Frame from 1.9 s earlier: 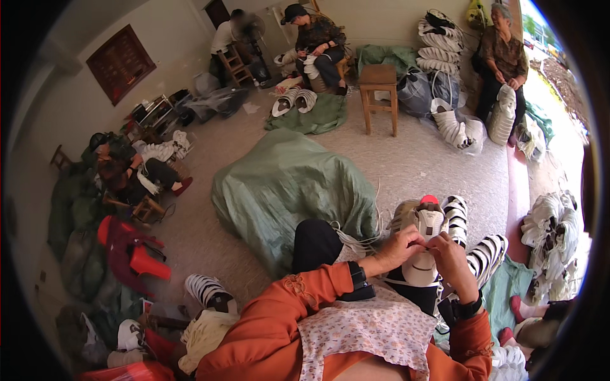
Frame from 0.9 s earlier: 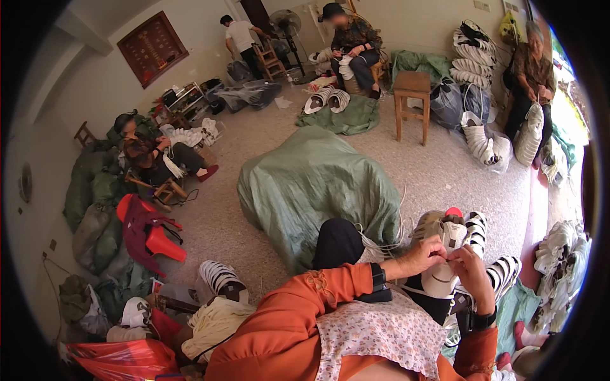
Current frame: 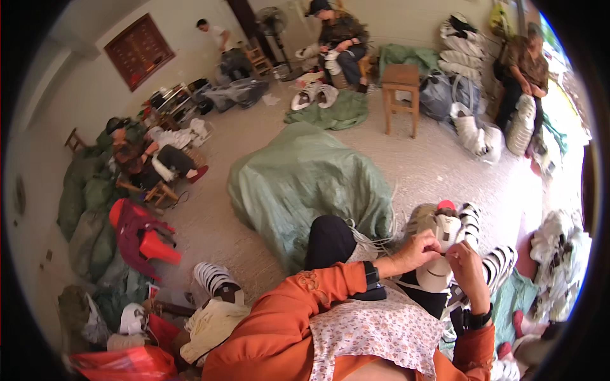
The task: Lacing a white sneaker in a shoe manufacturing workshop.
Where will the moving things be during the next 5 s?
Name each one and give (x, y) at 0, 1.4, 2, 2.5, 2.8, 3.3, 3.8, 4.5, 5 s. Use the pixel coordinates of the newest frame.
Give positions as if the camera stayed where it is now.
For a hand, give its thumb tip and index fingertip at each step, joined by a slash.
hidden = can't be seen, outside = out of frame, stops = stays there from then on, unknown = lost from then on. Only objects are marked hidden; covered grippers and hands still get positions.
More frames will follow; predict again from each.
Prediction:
white shoelace: (442, 253) (422, 242) (444, 253) (434, 251) (428, 250) (429, 251) (428, 250) (426, 251) (422, 251)
left hand: (437, 255)/(436, 251) (349, 195)/(357, 197) (291, 205)/(295, 197) (221, 220)/(221, 216) (214, 223)/(213, 218) (217, 227)/(215, 224) (226, 234)/(221, 227) (230, 237)/(229, 231) (266, 209)/(268, 206)
right hand: (452, 258)/(451, 255) (458, 270)/(459, 266) (534, 299)/(536, 291) (548, 321)/(550, 311) (527, 285)/(526, 279) (435, 222)/(438, 219) (470, 242)/(471, 236) (505, 263)/(504, 257) (458, 258)/(457, 258)

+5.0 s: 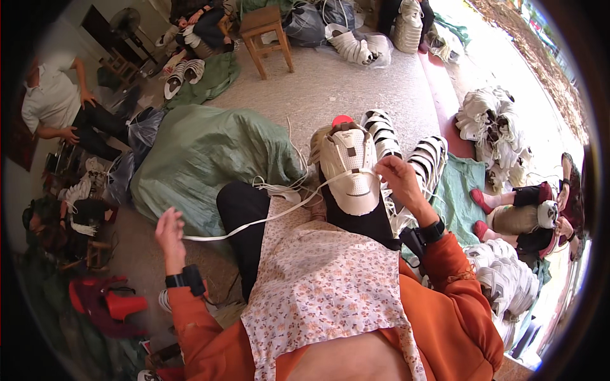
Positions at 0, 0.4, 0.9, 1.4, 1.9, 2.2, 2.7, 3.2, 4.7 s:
white shoelace: (335, 178) (352, 172) (354, 172) (353, 171) (353, 173) (353, 172) (354, 171) (344, 172) (369, 173)
left hand: (169, 213)/(171, 208) (332, 164)/(332, 167) (338, 167)/(337, 171) (345, 165)/(344, 171) (338, 181)/(336, 185) (339, 172)/(335, 180) (342, 165)/(335, 167) (333, 180)/(338, 161) (361, 161)/(360, 158)
right hand: (379, 168)/(378, 169) (372, 172)/(373, 178) (371, 171)/(374, 177) (368, 168)/(368, 174) (369, 170)/(370, 175) (370, 171)/(369, 175) (367, 169)/(370, 175) (350, 164)/(347, 160) (373, 161)/(363, 144)

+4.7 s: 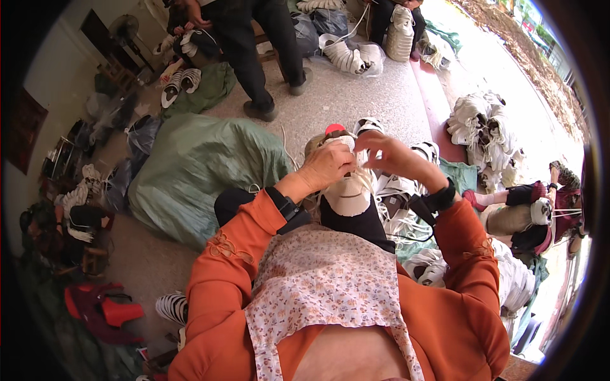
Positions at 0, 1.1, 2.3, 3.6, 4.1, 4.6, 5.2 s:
left hand: (353, 166)/(352, 163) (357, 172)/(355, 166) (345, 152)/(344, 134) (348, 157)/(351, 138) stops
right hand: (364, 166)/(354, 150) (361, 174)/(369, 166) (353, 142)/(351, 146) (353, 136)/(352, 140) (358, 135)/(356, 141) (355, 136)/(354, 142) (354, 139)/(353, 144)

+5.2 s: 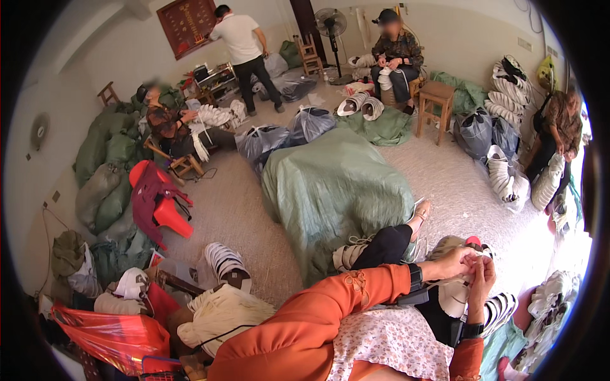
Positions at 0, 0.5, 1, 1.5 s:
white shoelace: (464, 283) (461, 281) (453, 278) (449, 281)
left hand: (472, 270)/(480, 260) (471, 266)/(479, 257) (415, 121)/(417, 106) (331, 152)/(328, 143)
right hand: (482, 259)/(479, 262) (481, 256)/(478, 260) (478, 254)/(476, 258) (474, 252)/(474, 250)

